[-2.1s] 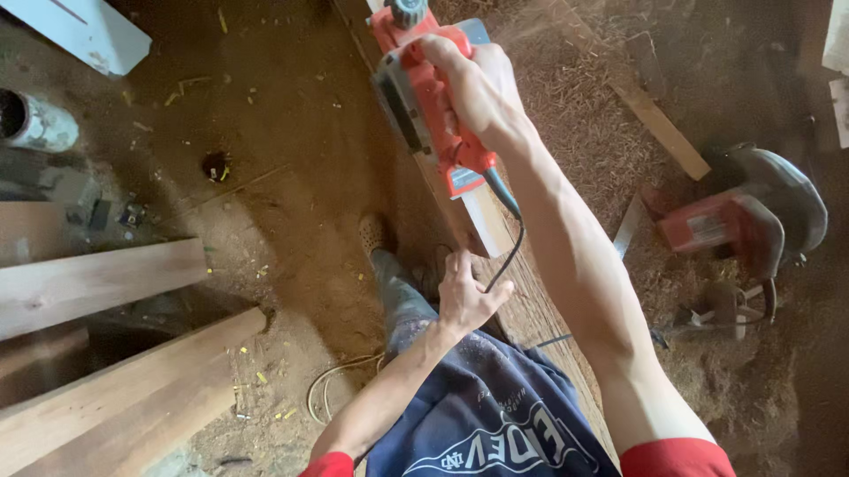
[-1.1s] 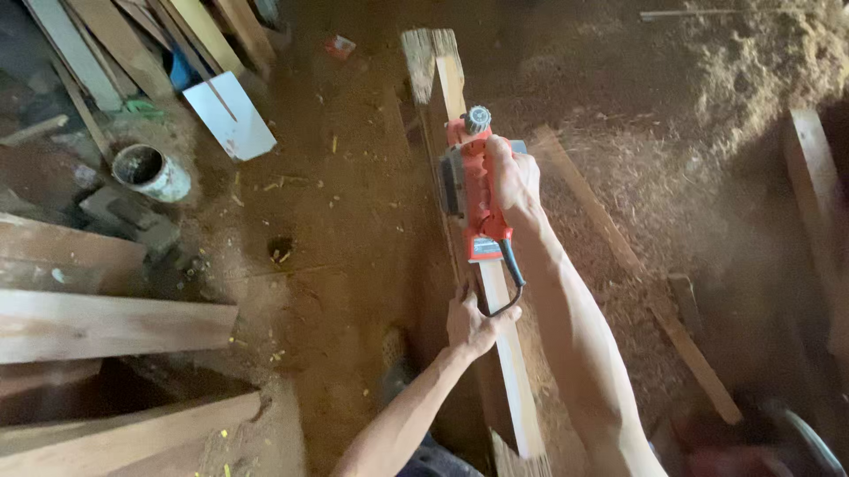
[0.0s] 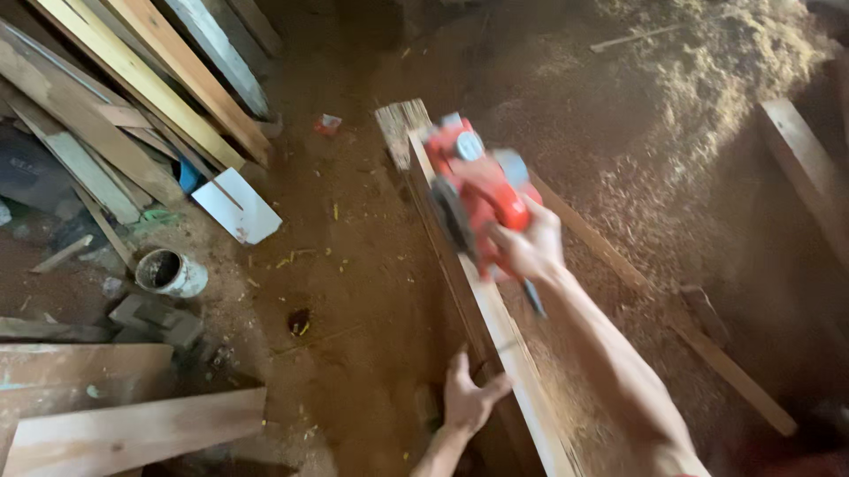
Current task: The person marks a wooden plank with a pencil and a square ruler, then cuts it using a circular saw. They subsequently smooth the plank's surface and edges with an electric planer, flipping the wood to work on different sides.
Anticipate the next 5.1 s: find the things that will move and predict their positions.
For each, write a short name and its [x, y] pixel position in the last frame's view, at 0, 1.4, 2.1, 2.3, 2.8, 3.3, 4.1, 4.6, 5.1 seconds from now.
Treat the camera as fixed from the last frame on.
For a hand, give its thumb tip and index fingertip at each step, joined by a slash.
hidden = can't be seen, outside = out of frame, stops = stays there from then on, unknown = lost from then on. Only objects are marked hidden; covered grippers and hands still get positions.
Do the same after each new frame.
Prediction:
red electric planer: [480, 196] outside outside outside outside outside outside outside [527, 439]
wide pale wooden plank: [491, 311] [415, 336] [424, 321] [425, 322] [417, 325] [455, 337] [491, 336] [494, 327] [505, 327]
left hand: [502, 370]/[459, 343] [351, 441]/[397, 401] [315, 379]/[396, 340] [310, 382]/[390, 340] [290, 392]/[373, 341] [461, 431]/[447, 429] [464, 388]/[467, 384] [446, 411]/[496, 417] [470, 425]/[512, 434]
right hand: [494, 230]/[494, 210] outside outside outside outside outside outside outside [529, 464]/[533, 464]

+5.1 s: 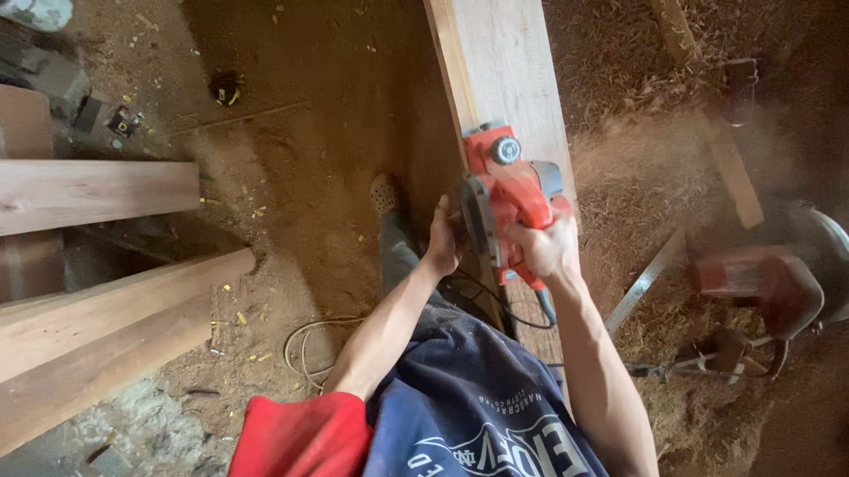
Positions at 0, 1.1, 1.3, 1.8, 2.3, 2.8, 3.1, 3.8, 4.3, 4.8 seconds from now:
red electric planer: [512, 205] [462, 55] [450, 40] outside outside [490, 97] [535, 292] [521, 218] [479, 82] outside
wide pale wooden plank: [497, 80] [475, 31] [464, 31] [461, 62] [437, 43] [460, 33] [460, 80] [459, 72] [453, 55] [460, 41]
left hand: [441, 199]/[485, 208] [485, 170]/[472, 167] [482, 155]/[464, 151] [471, 132]/[441, 127] [470, 136]/[443, 145] [398, 150]/[388, 161] [422, 99]/[392, 89] [418, 112]/[403, 105] [422, 128]/[411, 120] [468, 129]/[408, 120]
right hand: [511, 228]/[514, 229] [463, 61]/[467, 62] [450, 45]/[456, 54] outside outside [495, 121]/[484, 110] [531, 329]/[534, 326] [516, 249]/[516, 243] [468, 85]/[470, 83] outside

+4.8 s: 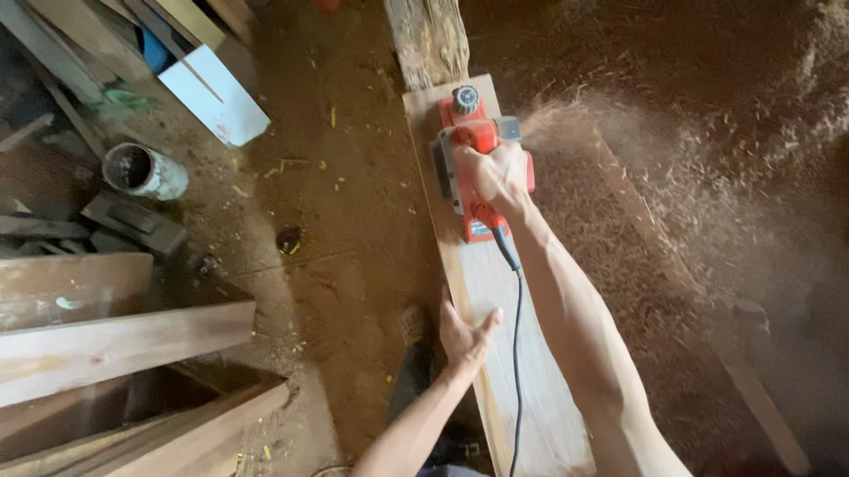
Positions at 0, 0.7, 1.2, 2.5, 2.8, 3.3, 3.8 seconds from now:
red electric planer: [479, 162] [485, 105] outside [552, 385] [532, 315] [493, 195] [477, 100]
wide pale wooden plank: [497, 272] [499, 274] [489, 273] [496, 335] [489, 314] [483, 291] [498, 270]
left hand: [498, 309]/[443, 286] [481, 295]/[440, 286] [462, 271]/[415, 261] [459, 319]/[419, 298] [456, 308]/[422, 288] [482, 308]/[427, 286] [491, 316]/[433, 289]
right hand: [461, 151]/[459, 139] [475, 117]/[477, 98] outside [541, 407]/[536, 386] [521, 331]/[521, 318] [475, 194]/[472, 174] [456, 83]/[461, 67]

